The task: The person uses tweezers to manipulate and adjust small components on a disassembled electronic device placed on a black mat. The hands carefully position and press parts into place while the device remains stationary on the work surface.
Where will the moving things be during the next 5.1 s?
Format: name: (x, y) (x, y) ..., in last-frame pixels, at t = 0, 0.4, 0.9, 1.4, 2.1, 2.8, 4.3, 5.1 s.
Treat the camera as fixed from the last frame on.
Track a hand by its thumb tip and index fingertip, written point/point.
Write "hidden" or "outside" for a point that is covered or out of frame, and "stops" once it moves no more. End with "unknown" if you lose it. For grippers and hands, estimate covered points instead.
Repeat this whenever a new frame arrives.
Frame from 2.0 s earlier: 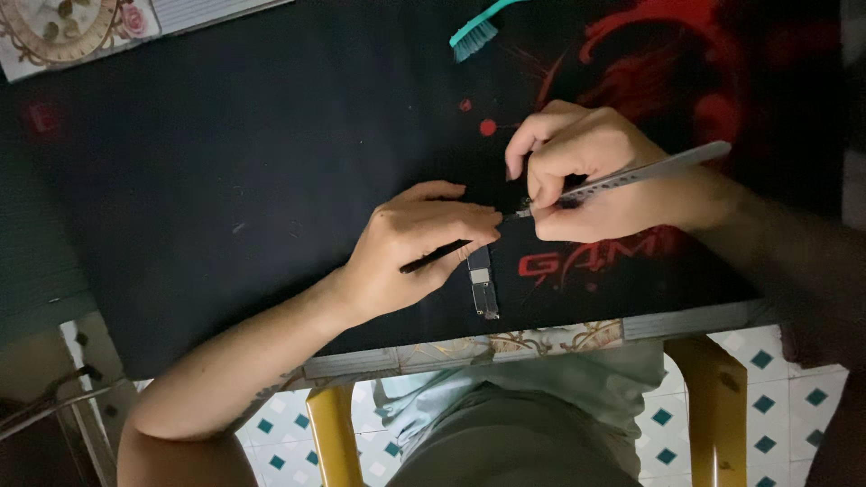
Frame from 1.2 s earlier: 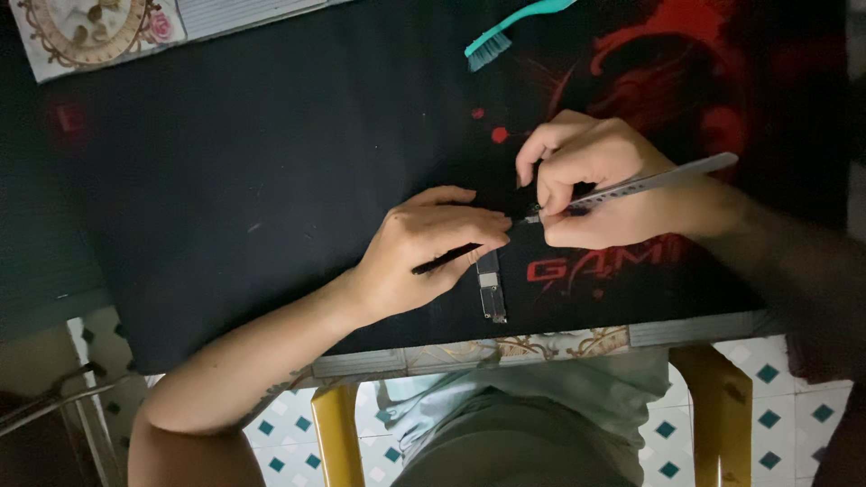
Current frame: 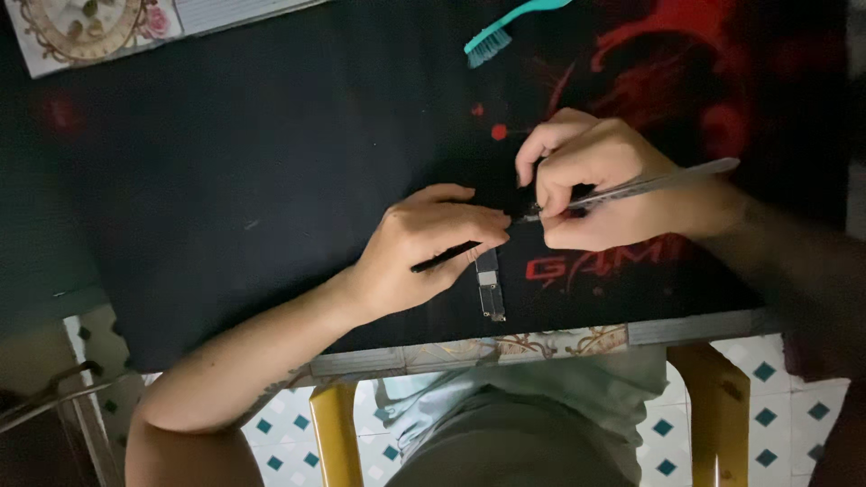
silver perforated tweezers: (639, 187) (601, 210) (628, 193) (622, 213) (627, 216) (624, 219) (627, 218) (633, 192)
black tweezers: (452, 253) (450, 262) (434, 257) (431, 232) (438, 232) stops
L-shaped phone logic board: (487, 266) (483, 271) (524, 254) (520, 239) (525, 242) (527, 243) (528, 244) (528, 253)
left hand: (496, 245)/(503, 243) (491, 250)/(502, 249) (485, 242)/(489, 244) (481, 217)/(488, 217) (483, 220)/(490, 216) (486, 219)/(493, 216) (485, 224)/(495, 217) (486, 230)/(490, 227)
right hand: (539, 218)/(566, 219) (523, 227)/(533, 195) (533, 190)/(546, 185) (528, 208)/(553, 217) (527, 201)/(556, 213) (527, 204)/(555, 215) (530, 209)/(554, 219) (535, 203)/(549, 199)

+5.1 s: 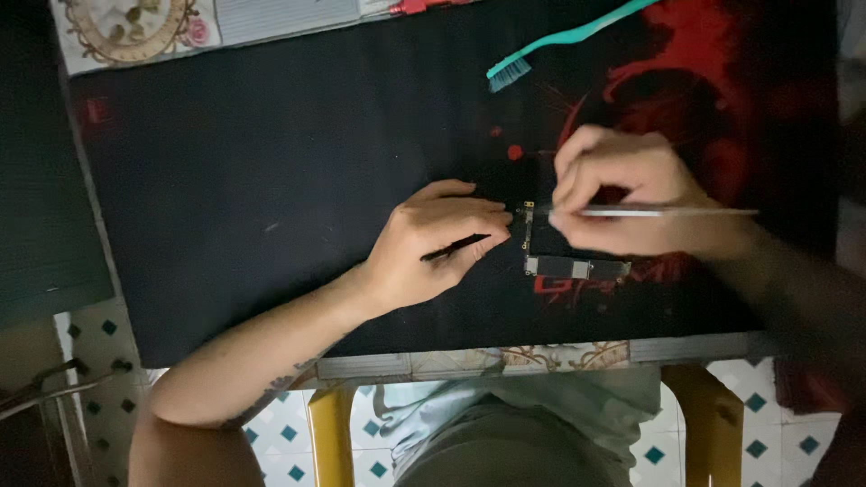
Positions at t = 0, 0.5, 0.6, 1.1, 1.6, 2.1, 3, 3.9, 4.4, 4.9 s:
silver perforated tweezers: (643, 212) (574, 219) (581, 204) (566, 235) (563, 270) (587, 253) (570, 224) (604, 242) (589, 238) (591, 246)
black tweezers: (459, 245) (463, 256) (463, 265) (431, 282) (430, 253) (433, 241) (448, 248) (434, 222) (443, 222) (446, 230)
L-shaped phone logic board: (541, 265) (538, 272) (537, 270) (525, 270) (612, 175) (617, 160) (532, 210) (516, 222) (505, 218) (504, 218)
left hand: (502, 241)/(506, 239) (506, 252)/(511, 249) (507, 258)/(516, 253) (488, 262)/(498, 258) (482, 238)/(489, 233) (485, 230)/(488, 221) (496, 241)/(499, 233) (479, 223)/(484, 224) (476, 215)/(480, 225) (476, 216)/(483, 226)
right hand: (549, 218)/(563, 215) (525, 241)/(516, 190) (529, 224)/(521, 171) (512, 237)/(517, 194) (535, 256)/(495, 236) (540, 255)/(520, 238) (514, 223)/(518, 191) (522, 233)/(534, 234) (516, 227)/(531, 230) (514, 224)/(539, 233)

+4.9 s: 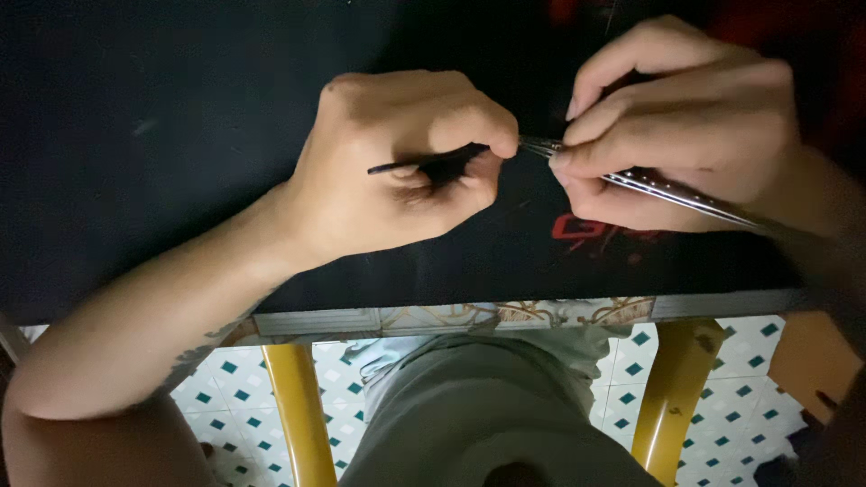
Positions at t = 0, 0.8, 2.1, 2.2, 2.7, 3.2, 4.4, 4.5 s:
silver perforated tweezers: (666, 193) (670, 198) (668, 175) stops

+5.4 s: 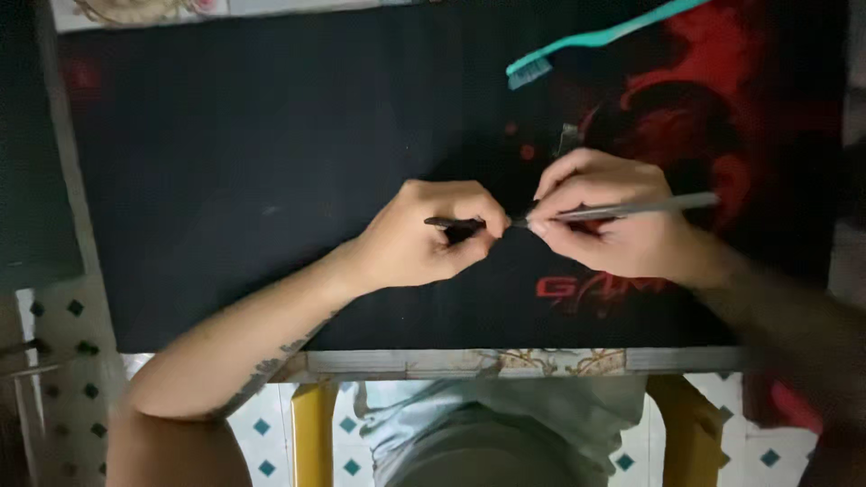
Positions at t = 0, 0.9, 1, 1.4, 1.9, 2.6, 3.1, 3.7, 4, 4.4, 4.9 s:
silver perforated tweezers: (617, 210) (579, 229) (566, 234) (561, 240) (556, 256) (544, 258) (614, 199) (639, 242) (630, 249) stops
black tweezers: (464, 223) (437, 222) (437, 221) (425, 215) (412, 214) (419, 211) (446, 241) (458, 249) stops
L-shaped phone logic board: (567, 143) (526, 262) (526, 261) (514, 262) (505, 275) (511, 286) (502, 280) stops
left hand: (493, 229)/(498, 237) (491, 212)/(493, 221) (496, 209)/(497, 218) (486, 199)/(485, 203) (476, 191)/(475, 195) (478, 191)/(469, 195) (502, 236)/(503, 248) (503, 250)/(499, 256) (497, 239)/(490, 255) stops
right hand: (533, 225)/(531, 216) (535, 238)/(528, 229) (524, 238)/(514, 236) (517, 264)/(518, 238) (513, 256)/(512, 252) (498, 250)/(514, 240) (564, 186)/(546, 170) (540, 261)/(559, 252) (525, 242)/(552, 248) stops

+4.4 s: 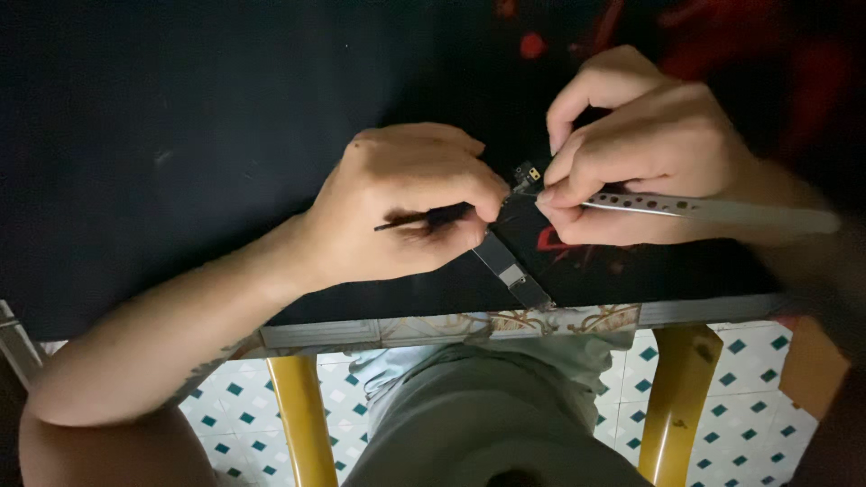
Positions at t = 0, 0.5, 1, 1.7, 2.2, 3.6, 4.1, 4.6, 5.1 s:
silver perforated tweezers: (679, 207) (680, 205) (675, 209) (691, 193) (624, 202) (696, 182) (692, 189) (692, 192) (691, 196)
black tweezers: (433, 216) (430, 219) (430, 220) (431, 225) (405, 254) (427, 217) (432, 212) stops
L-shaped phone logic board: (492, 252) (494, 253) (491, 254) (490, 274) (493, 276) (525, 197) stops
left hand: (491, 202)/(484, 221) (499, 205)/(485, 221) (486, 200)/(480, 227) (485, 212)/(485, 242) (495, 234)/(498, 241) (501, 199)/(494, 220) stops
right hand: (529, 199)/(565, 203) (530, 200)/(565, 207) (530, 198)/(564, 205) (538, 189)/(572, 191) (524, 202)/(531, 185) (556, 185)/(589, 185) (551, 212)/(583, 210) stops

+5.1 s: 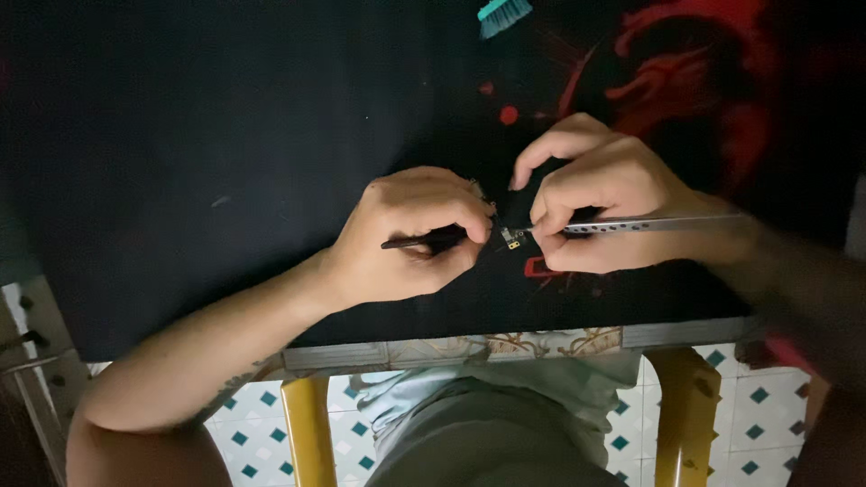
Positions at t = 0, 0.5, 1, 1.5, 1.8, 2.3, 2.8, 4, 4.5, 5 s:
silver perforated tweezers: (639, 225) (636, 224) (633, 236) (621, 261) (630, 285) (628, 291) (595, 206) (597, 198) (590, 199) (590, 200)
black tweezers: (432, 238) (431, 239) (431, 243) (430, 244) (431, 244) (431, 244) (431, 250) (422, 256) (429, 245) (425, 243)
L-shaped phone logic board: (503, 230) (504, 228) (503, 228) (503, 227) (503, 227) (504, 231) (503, 238) (496, 280) (503, 264) (501, 250)
left hand: (486, 229)/(477, 242) (487, 230)/(479, 243) (488, 229)/(479, 246) (484, 228)/(479, 245) (485, 235)/(479, 245) (489, 236)/(480, 249) (488, 242)/(479, 255) (494, 272)/(488, 256) (495, 252)/(494, 238) (485, 228)/(490, 229)
right hand: (533, 238)/(555, 240) (531, 236)/(555, 236) (526, 235)/(558, 242) (521, 238)/(573, 252) (515, 239)/(555, 254) (522, 239)/(560, 251) (530, 176)/(518, 168) (511, 188)/(514, 162) (521, 179)/(518, 167) (525, 187)/(516, 171)

